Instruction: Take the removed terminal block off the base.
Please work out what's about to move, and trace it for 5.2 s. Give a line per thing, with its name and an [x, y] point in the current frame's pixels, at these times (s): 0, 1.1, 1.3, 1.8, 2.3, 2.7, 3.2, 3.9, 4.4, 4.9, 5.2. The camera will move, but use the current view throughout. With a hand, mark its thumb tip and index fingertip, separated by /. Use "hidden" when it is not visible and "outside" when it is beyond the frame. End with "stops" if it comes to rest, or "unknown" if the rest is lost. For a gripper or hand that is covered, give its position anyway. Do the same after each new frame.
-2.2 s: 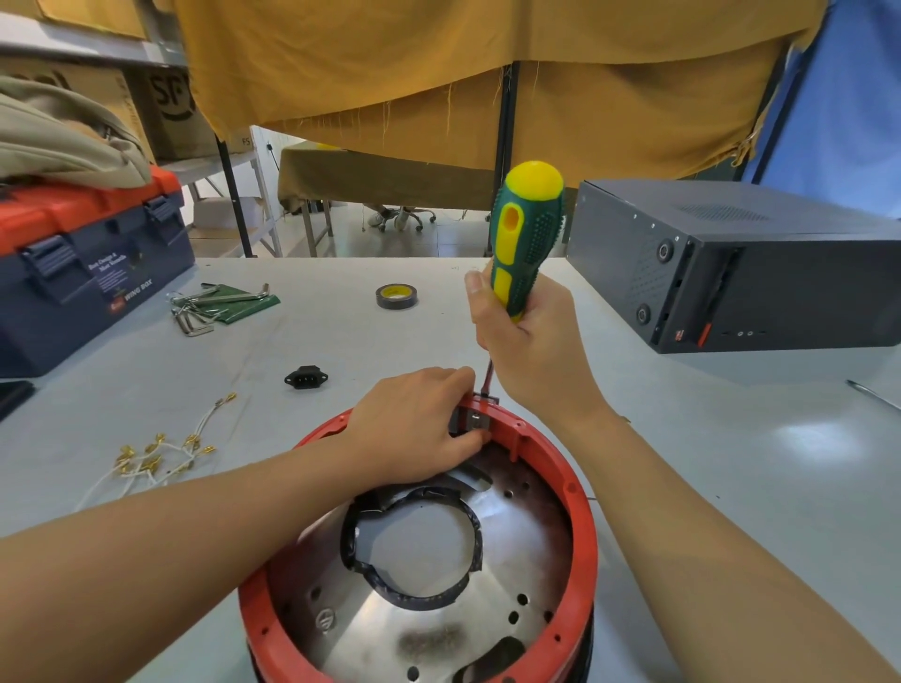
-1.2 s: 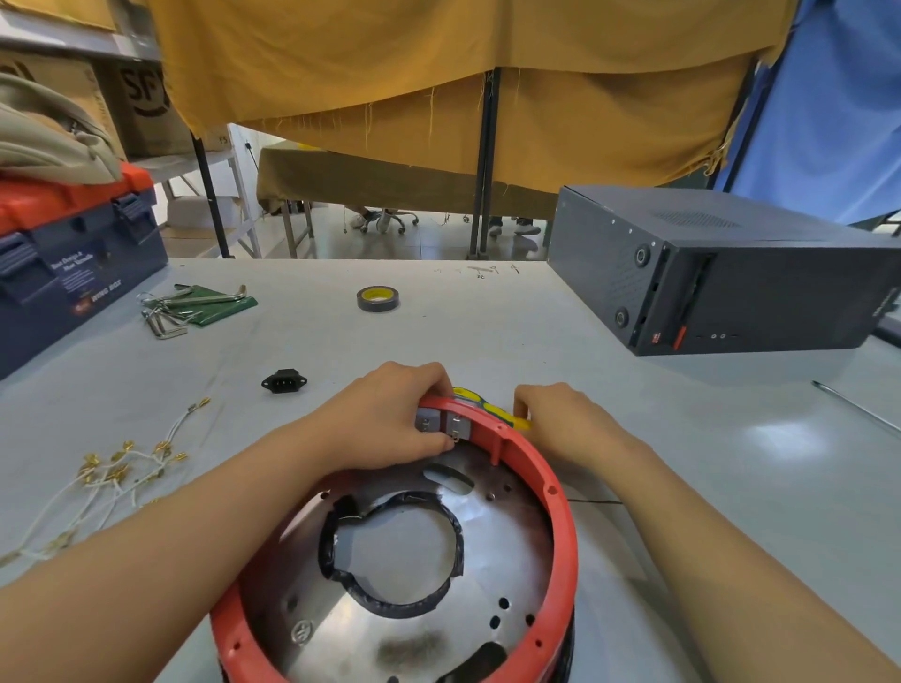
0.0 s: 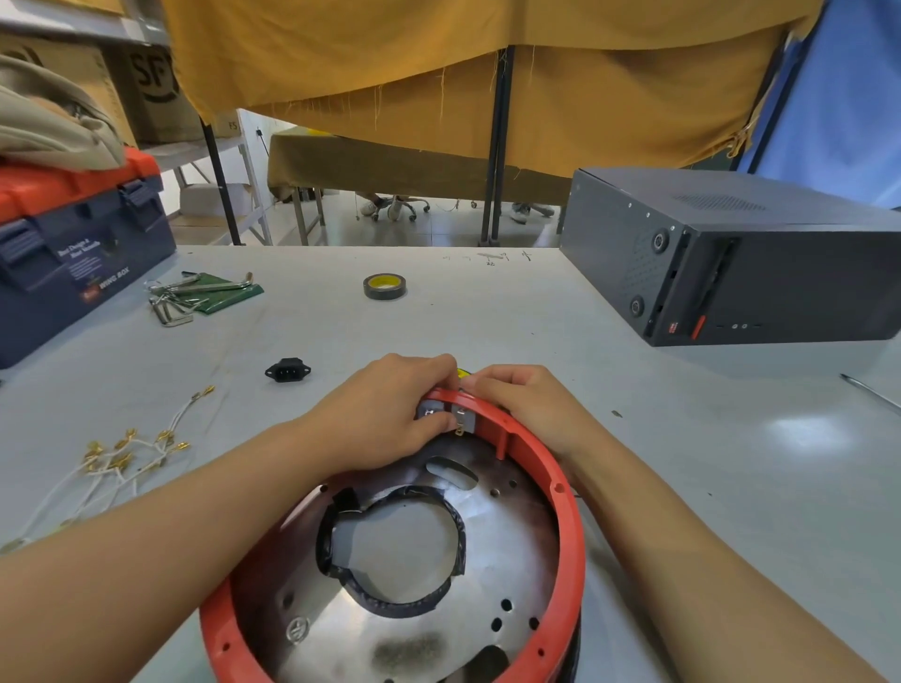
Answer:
small gray terminal block: [463, 420] [463, 418] [463, 417] [467, 392] [470, 367] [452, 337] [320, 334] [330, 370] stops
left hand: [462, 412]/[450, 395] [479, 426]/[449, 401] [481, 423]/[451, 398] [476, 413]/[449, 397] [476, 389]/[467, 355] [448, 363]/[461, 310] [323, 346]/[335, 323] [313, 363]/[348, 350] [409, 363]/[413, 362] [424, 407]/[435, 389] [432, 404]/[444, 386]
right hand: [461, 379]/[454, 398] [461, 376]/[455, 392] [461, 377]/[456, 395] [465, 369]/[459, 388] [476, 361]/[472, 337] [457, 358]/[452, 320] [446, 400]/[432, 382] [449, 401]/[434, 385] [445, 397]/[437, 391] [439, 407]/[438, 395] [453, 391]/[451, 393]

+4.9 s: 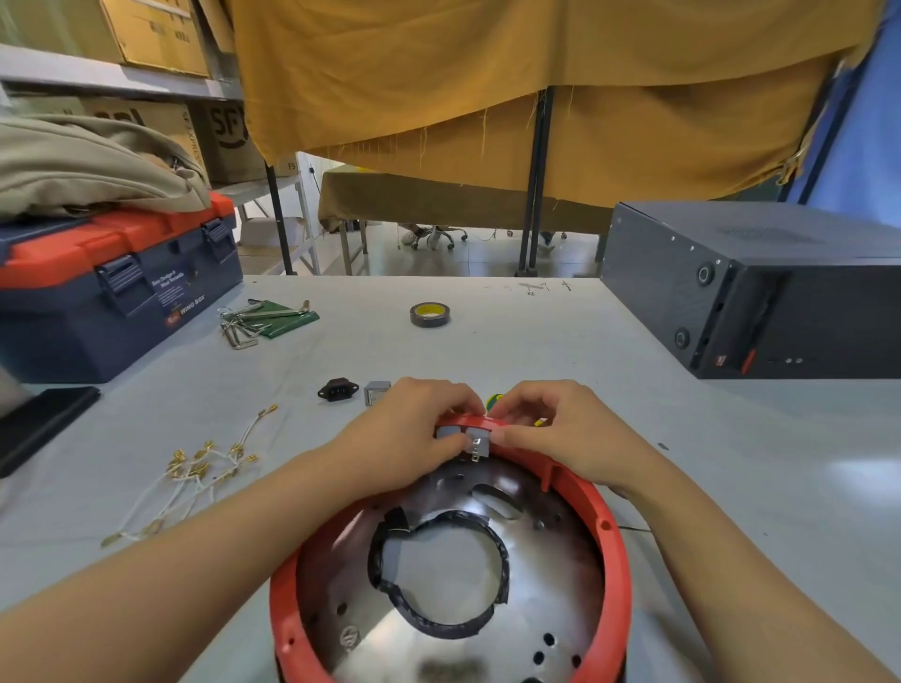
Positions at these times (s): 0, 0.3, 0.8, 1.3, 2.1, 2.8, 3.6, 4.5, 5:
round red and metal cooker base: [449, 570] [443, 566] [429, 559] stops
small gray terminal block: [477, 442] [477, 442] [499, 442] [499, 440] [497, 440] [500, 440] [501, 439] stops
left hand: [473, 431]/[482, 415] [480, 428]/[491, 412] [495, 430]/[506, 412] [493, 428]/[500, 412] [492, 425]/[499, 414] [487, 440]/[499, 413] [492, 439]/[496, 411] [498, 432]/[493, 409] [497, 426]/[494, 413]
right hand: [487, 432]/[486, 420] [500, 417]/[498, 419] [490, 439]/[515, 415] [489, 435]/[519, 416] [496, 429]/[526, 419] [502, 434]/[528, 422] [498, 446]/[538, 444] [500, 446]/[539, 456] [508, 411]/[495, 415]

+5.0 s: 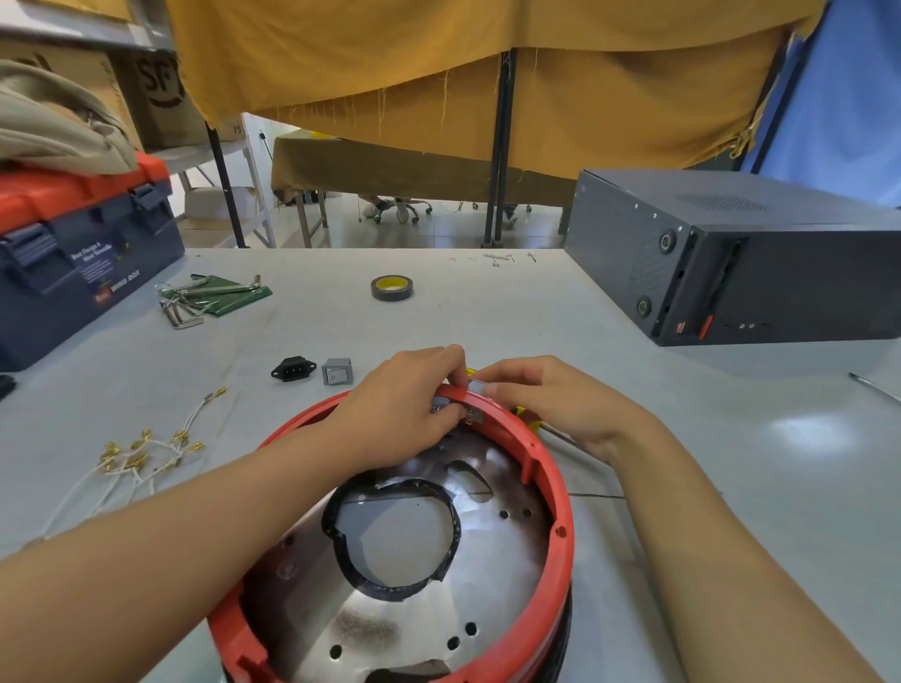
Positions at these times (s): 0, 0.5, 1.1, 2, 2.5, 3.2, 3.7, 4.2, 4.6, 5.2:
round red and metal cooker base: [393, 545] [389, 544] [400, 536] [400, 536] [400, 536] [402, 540] [414, 535] stops
small gray terminal block: [473, 413] [484, 357] [384, 309] [379, 369] hidden hidden hidden hidden hidden hidden
small gray terminal block: [435, 408] [435, 408] [435, 408] [435, 408] [435, 408] [435, 408] [417, 402] stops
left hand: [462, 400]/[459, 387] [465, 375]/[468, 350] [387, 306]/[397, 285] [357, 362]/[398, 365] [404, 353]/[422, 347] [422, 396]/[419, 383] [405, 390]/[404, 382] [410, 386]/[402, 379] [414, 388]/[404, 377] [415, 397]/[401, 377]
right hand: [474, 385]/[460, 389] [486, 367]/[482, 343] [457, 371]/[442, 352] [458, 375]/[443, 362] [455, 389]/[443, 374] [437, 400]/[443, 388] [428, 391]/[428, 380] [416, 390]/[437, 379] [422, 397]/[437, 374] [423, 403]/[442, 393]

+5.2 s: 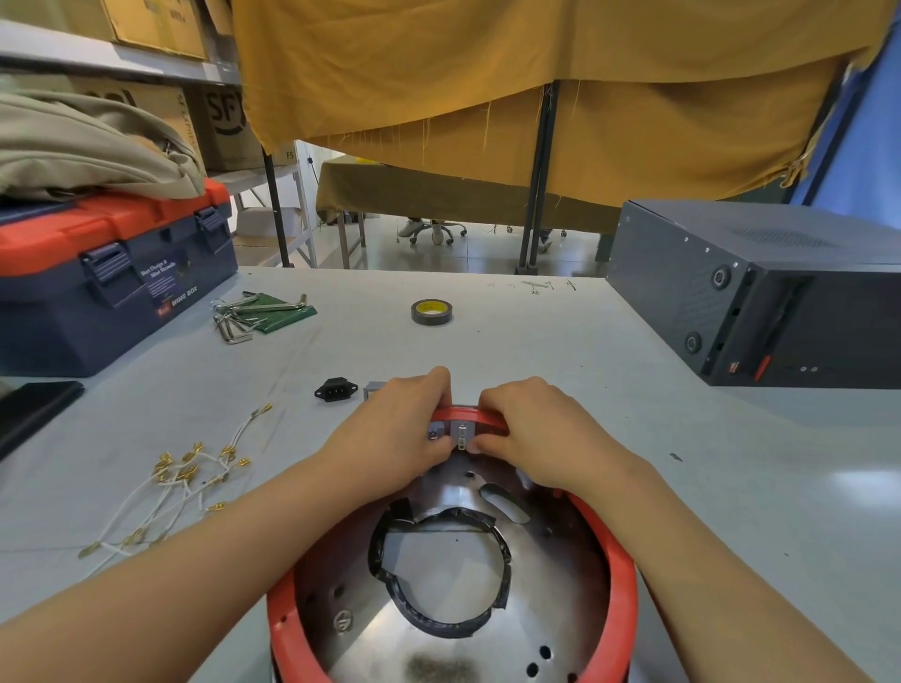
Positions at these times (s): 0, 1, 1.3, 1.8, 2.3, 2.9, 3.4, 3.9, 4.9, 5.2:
small gray terminal block: [462, 432] [463, 432] [462, 432] [465, 430] [465, 416] [463, 415] [481, 381] [471, 372] [443, 393] [442, 394]
left hand: [458, 428]/[445, 407] [460, 429]/[444, 407] [462, 426]/[472, 393] [459, 419]/[476, 399] [459, 423]/[476, 396] [458, 420]/[455, 395] [465, 415]/[456, 389] [481, 359]/[472, 354] [434, 389]/[459, 376] [446, 376]/[452, 376]
right hand: [464, 433]/[484, 425] [464, 433]/[491, 430] [463, 437]/[492, 436] [465, 427]/[492, 427] [460, 434]/[484, 437] [471, 400]/[456, 411] [487, 387]/[479, 360] [479, 385]/[476, 352] [482, 402]/[471, 394] [480, 401]/[467, 399]

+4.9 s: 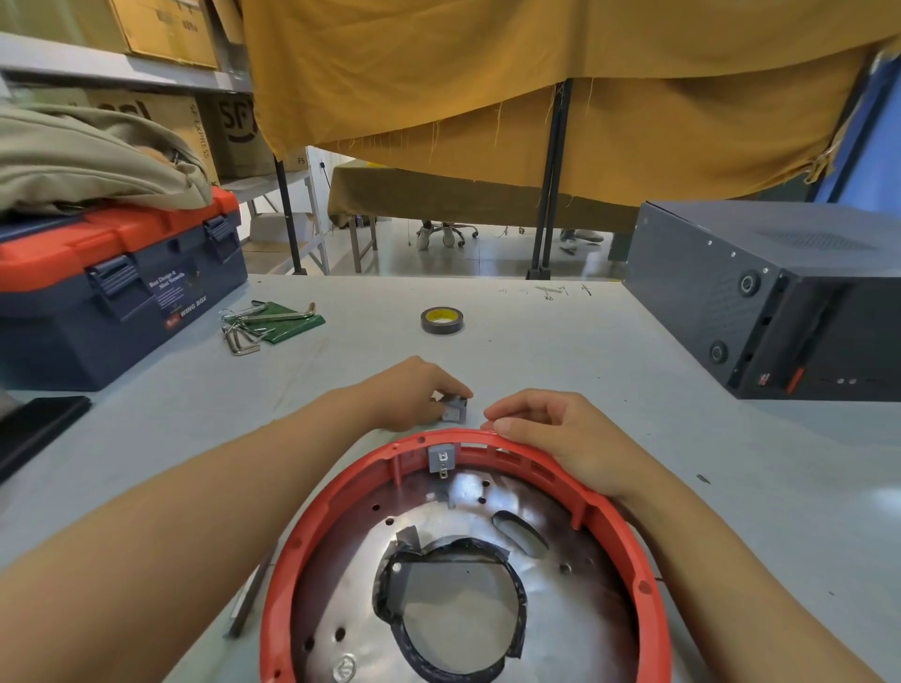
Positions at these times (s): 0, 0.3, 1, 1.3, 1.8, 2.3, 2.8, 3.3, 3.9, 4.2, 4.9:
round red and metal cooker base: [460, 601] [460, 601] [472, 624] stops
small gray terminal block: [442, 458] [442, 458] [442, 458] [471, 491] [474, 495] [475, 501] [475, 504] [478, 495] stops
left hand: [444, 404]/[470, 390] [456, 393]/[462, 392] [451, 453]/[464, 440] [464, 450]/[471, 436] [465, 452]/[460, 436] [472, 446]/[460, 435] [468, 447]/[462, 431] [470, 464]/[450, 450] [473, 467]/[451, 456] [472, 464]/[450, 454] [475, 460]/[482, 430]
right hand: [494, 423]/[482, 414] [492, 422]/[477, 420] [477, 459]/[488, 451] [470, 459]/[487, 442] [472, 465]/[496, 444] [471, 462]/[500, 438] [473, 463]/[497, 440] [477, 471]/[502, 466] [480, 474]/[511, 472] stops

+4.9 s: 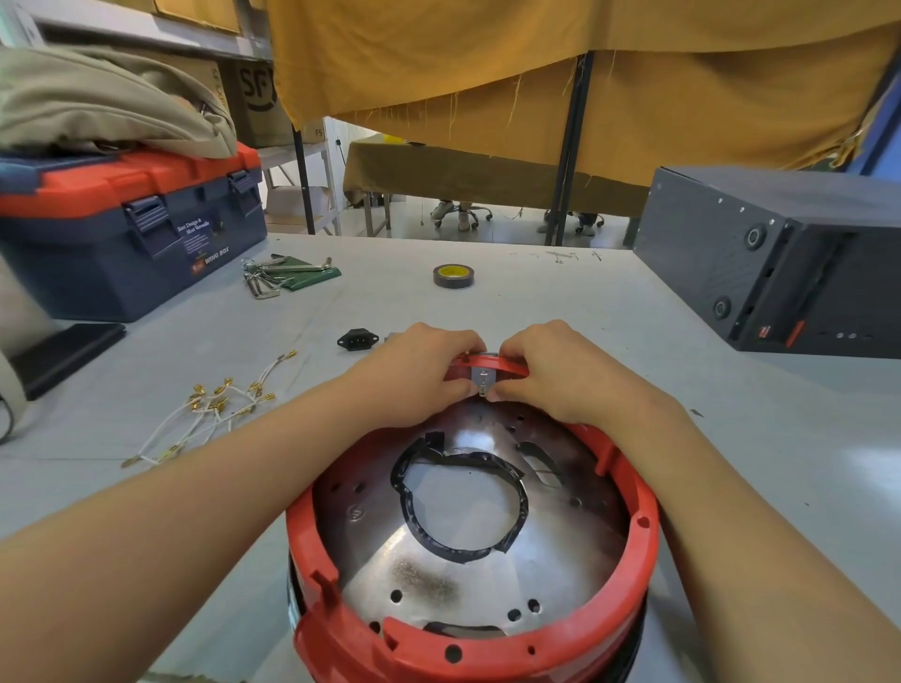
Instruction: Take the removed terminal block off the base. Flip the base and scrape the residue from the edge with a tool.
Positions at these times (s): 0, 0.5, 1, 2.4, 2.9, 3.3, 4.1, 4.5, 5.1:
round red and metal cooker base: [470, 514] [471, 515] [469, 516] [463, 508] [463, 508] [463, 508] [468, 508] [465, 516] [499, 412]
small gray terminal block: [483, 377] [483, 378] [484, 364] [500, 322] [486, 316] [497, 345] [490, 347] stops
left hand: [480, 376]/[488, 354] [485, 377]/[483, 368] [479, 368]/[487, 348] [499, 321]/[503, 316] [490, 322]/[491, 305] [497, 341]/[501, 329] [463, 351]/[461, 355] [391, 378]/[397, 370] [363, 310]/[370, 305]
right hand: [481, 388]/[513, 384] [484, 387]/[516, 384] [476, 378]/[508, 385] [489, 346]/[493, 302] [497, 354]/[495, 344] [502, 359]/[497, 367] [501, 359]/[495, 366] [530, 339]/[518, 362] [653, 255]/[596, 279]

